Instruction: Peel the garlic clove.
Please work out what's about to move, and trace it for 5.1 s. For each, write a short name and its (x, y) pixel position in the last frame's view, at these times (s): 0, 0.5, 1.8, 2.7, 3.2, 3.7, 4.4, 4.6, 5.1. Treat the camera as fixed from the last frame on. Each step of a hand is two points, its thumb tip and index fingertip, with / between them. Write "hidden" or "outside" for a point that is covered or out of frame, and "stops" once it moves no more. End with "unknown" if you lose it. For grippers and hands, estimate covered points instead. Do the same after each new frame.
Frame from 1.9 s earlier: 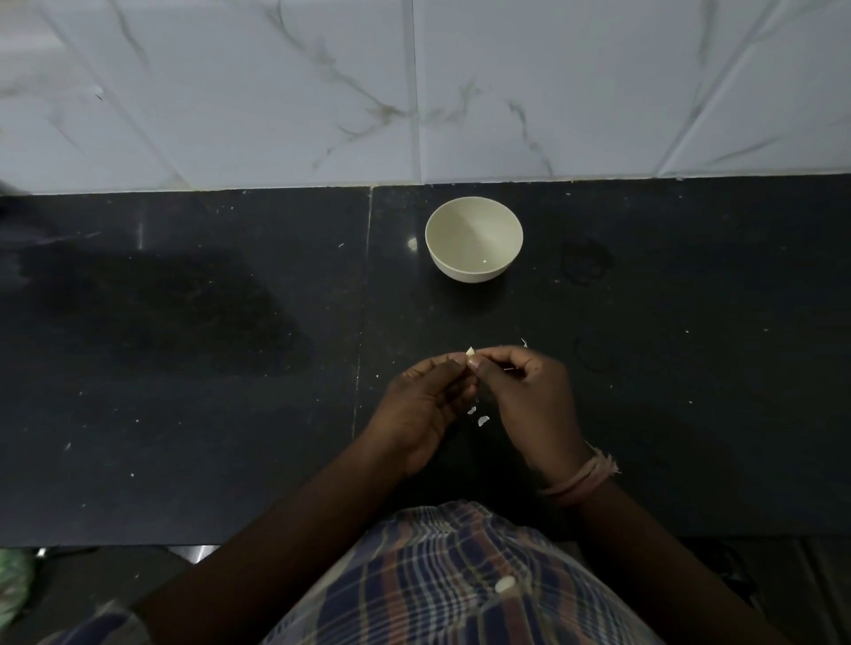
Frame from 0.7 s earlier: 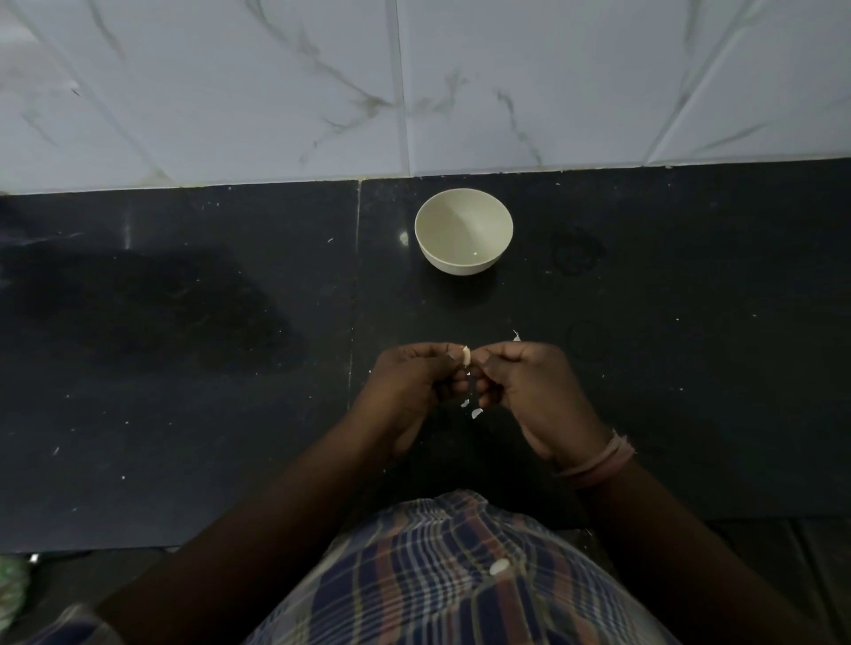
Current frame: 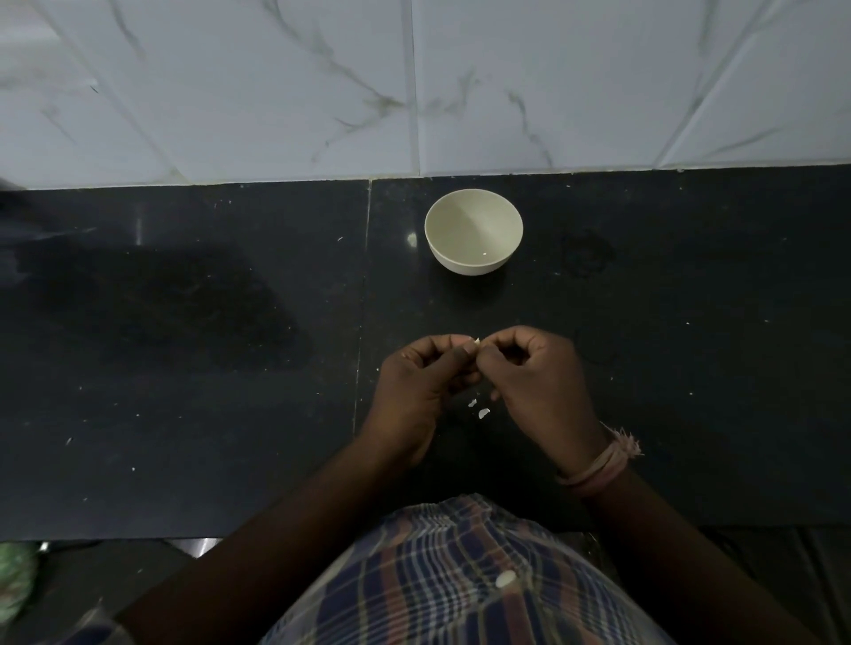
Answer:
small garlic clove: (476, 343) (476, 338) (478, 351) (469, 333) stops
left hand: (469, 351)/(477, 349) (464, 344)/(477, 340) (468, 352)/(487, 348) (461, 338)/(467, 324) (456, 332)/(459, 311) (467, 343)/(463, 313) stops
right hand: (479, 347)/(478, 356) (487, 339)/(479, 347) (490, 346)/(483, 358) (486, 343)/(483, 320) (482, 335)/(509, 278) (478, 338)/(503, 292) (481, 333)/(512, 285) (477, 325)/(511, 267) (473, 330)/(498, 289)

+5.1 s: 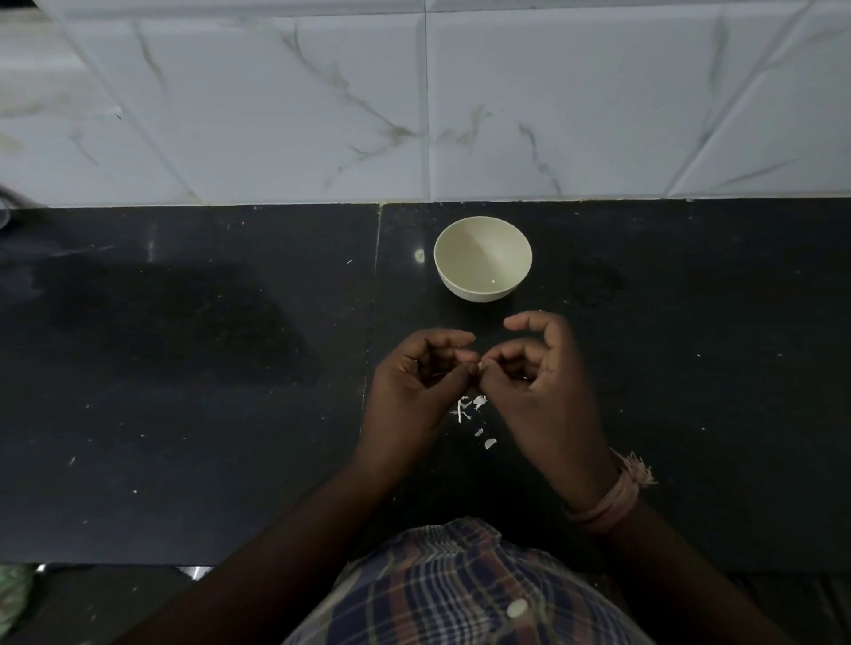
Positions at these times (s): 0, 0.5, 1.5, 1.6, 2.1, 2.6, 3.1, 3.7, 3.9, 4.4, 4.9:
small garlic clove: (480, 366) (482, 365) (471, 367) (468, 365) (477, 372) (483, 359) (479, 350) (481, 346) (480, 347) (481, 332) (486, 283)
left hand: (473, 371)/(468, 343) (471, 370)/(468, 346) (461, 369)/(454, 345) (457, 368)/(449, 343) (466, 372)/(454, 336) (466, 362)/(459, 329) (466, 346)/(453, 322) (471, 344)/(448, 319) (471, 346)/(449, 323) (446, 342)/(452, 335) (455, 313)/(465, 308)
right hand: (482, 364)/(508, 324) (488, 363)/(527, 349) (499, 366)/(488, 335) (490, 369)/(490, 331) (484, 379)/(487, 329) (488, 364)/(508, 318) (485, 352)/(497, 313) (488, 349)/(499, 327) (486, 349)/(497, 330) (485, 335)/(497, 305) (489, 281)/(492, 248)

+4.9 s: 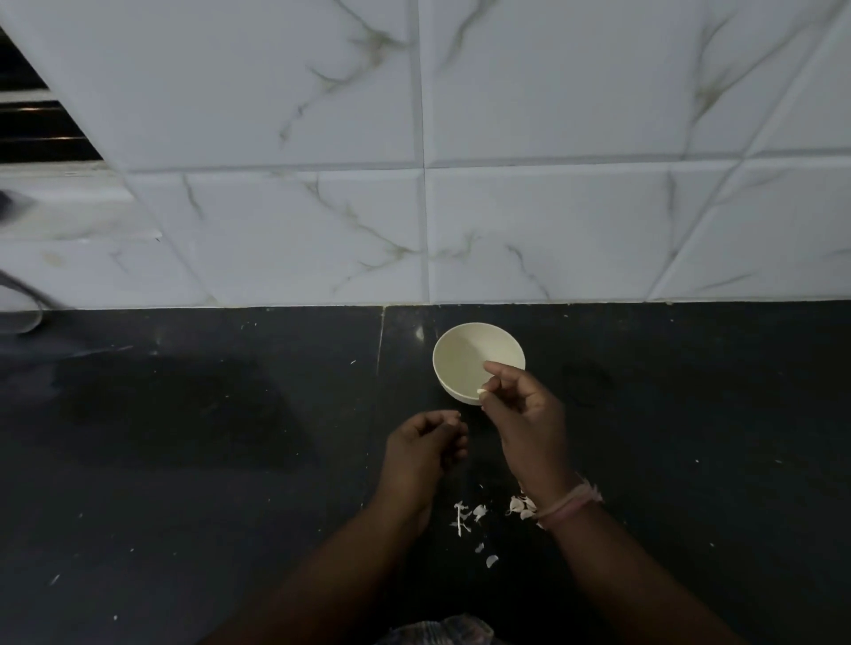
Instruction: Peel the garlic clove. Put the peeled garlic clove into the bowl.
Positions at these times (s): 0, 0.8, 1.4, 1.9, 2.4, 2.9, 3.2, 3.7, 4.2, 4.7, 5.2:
small garlic clove: (481, 392) (481, 398) hidden hidden (470, 359) stops
left hand: (453, 425)/(462, 420) (472, 389)/(474, 394) (452, 418)/(461, 416) (458, 413)/(458, 414) (465, 421)/(494, 444) (487, 485)/(499, 482) (500, 502)/(513, 495) (506, 501)/(513, 492) (475, 538)/(482, 535) (473, 522)/(474, 510) (476, 518)/(480, 511)
right hand: (483, 395)/(484, 365) (488, 404)/(516, 351) (513, 382)/(522, 361) (506, 382)/(503, 364) (462, 468)/(452, 451) (555, 504)/(549, 499) (539, 507)/(537, 497) (559, 494)/(548, 488) (493, 534)/(481, 526) (486, 517)/(479, 514) (490, 513)/(481, 517)

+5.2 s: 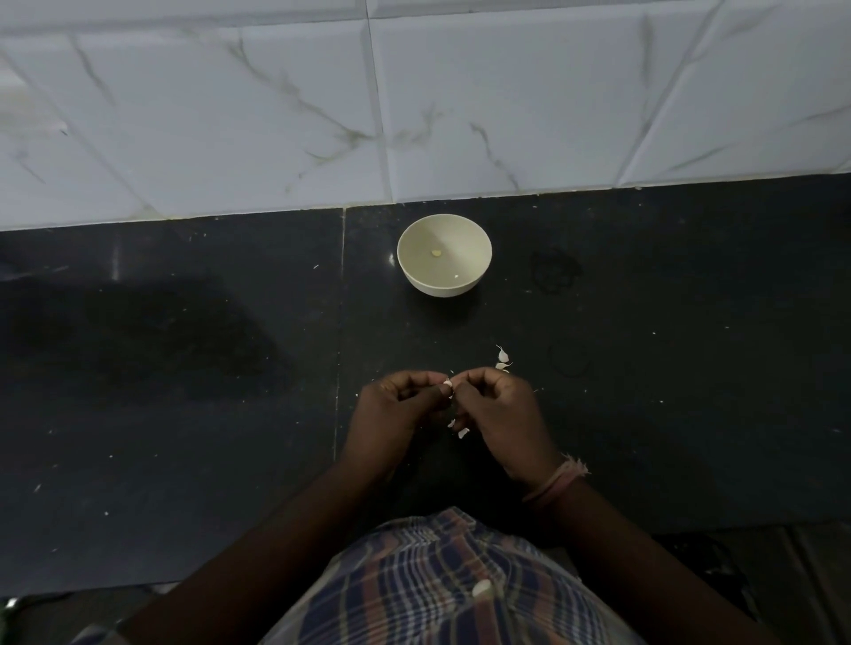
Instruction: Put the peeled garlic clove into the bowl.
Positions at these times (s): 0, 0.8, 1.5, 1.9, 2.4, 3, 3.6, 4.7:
small garlic clove: (448, 384) (450, 378) (443, 371) (445, 373) (436, 373) (427, 376) (450, 386) (454, 392)
left hand: (444, 389)/(448, 384) (442, 380)/(449, 372) (440, 380)/(447, 367) (440, 380)/(448, 367) (430, 380)/(441, 378) (423, 378)/(437, 377) (443, 380)/(448, 378) (448, 386)/(460, 387)
right hand: (458, 385)/(450, 390) (454, 383)/(448, 391) (450, 371)/(443, 378) (453, 372)/(445, 378) (446, 374)/(442, 387) (447, 374)/(434, 369) (453, 382)/(452, 385) (457, 390)/(454, 406)

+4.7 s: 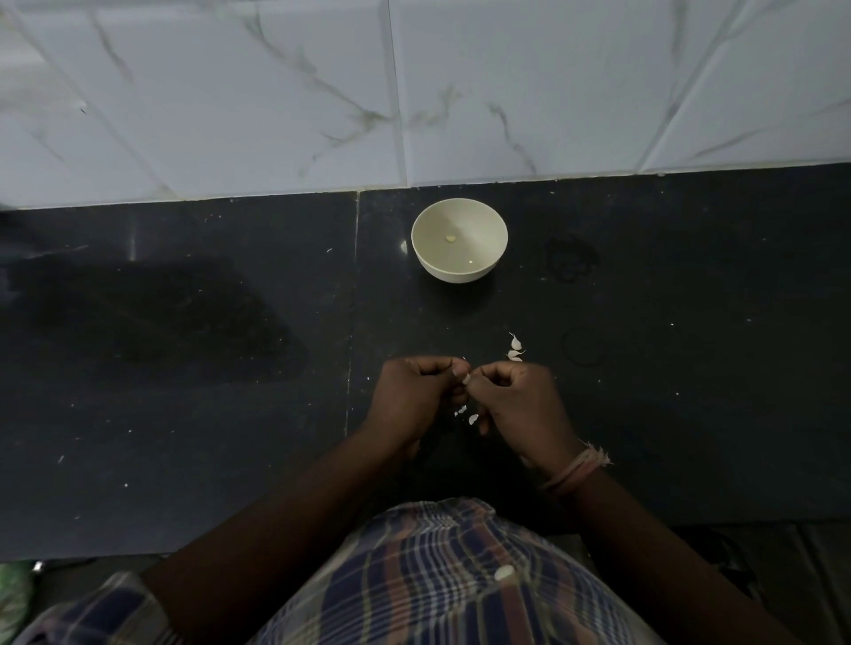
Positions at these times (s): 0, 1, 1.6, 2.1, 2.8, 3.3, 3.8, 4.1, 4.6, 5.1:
small garlic clove: (467, 378) (463, 370) (456, 361) (449, 362) (459, 368) (459, 365) (459, 358) (460, 362) (456, 358) (451, 359)
left hand: (460, 371)/(473, 372) (454, 366)/(458, 361) (450, 368)/(462, 359) (445, 370)/(457, 365) (452, 372)/(461, 371) (448, 375)/(466, 371) (447, 367)/(460, 358) (453, 368)/(462, 360) (456, 370)/(461, 355) (450, 369)/(454, 355)
right hand: (469, 376)/(466, 391) (473, 366)/(464, 379) (469, 361)/(459, 372) (481, 363)/(477, 361) (469, 366)/(459, 374) (469, 371)/(462, 370) (469, 365)/(460, 364) (469, 368)/(459, 372) (471, 362)/(462, 370) (471, 362)/(470, 355)

